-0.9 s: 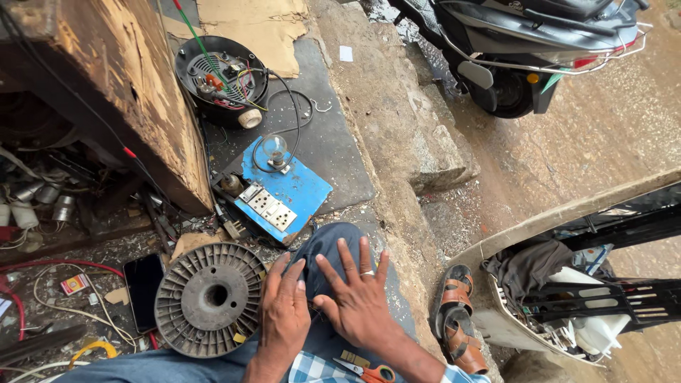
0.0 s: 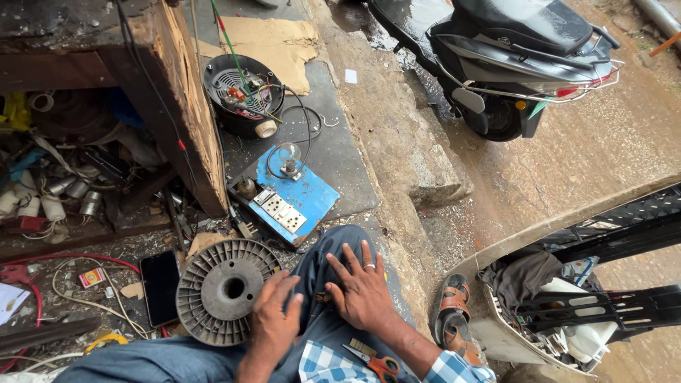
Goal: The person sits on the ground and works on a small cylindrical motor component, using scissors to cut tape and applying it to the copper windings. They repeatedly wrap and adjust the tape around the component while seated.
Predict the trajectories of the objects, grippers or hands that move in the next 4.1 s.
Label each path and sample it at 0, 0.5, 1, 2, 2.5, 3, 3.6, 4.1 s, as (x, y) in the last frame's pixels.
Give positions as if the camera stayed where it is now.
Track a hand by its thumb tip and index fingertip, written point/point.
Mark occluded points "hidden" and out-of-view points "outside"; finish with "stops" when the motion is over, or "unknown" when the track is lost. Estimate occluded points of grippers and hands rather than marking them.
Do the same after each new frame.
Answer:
right hand: (329, 285)/(330, 255) (325, 286)/(330, 251) (324, 283)/(330, 250) (324, 283)/(330, 251) (322, 285)/(330, 251) (323, 283)/(331, 249) (319, 291)/(331, 250) (345, 276)/(359, 234)

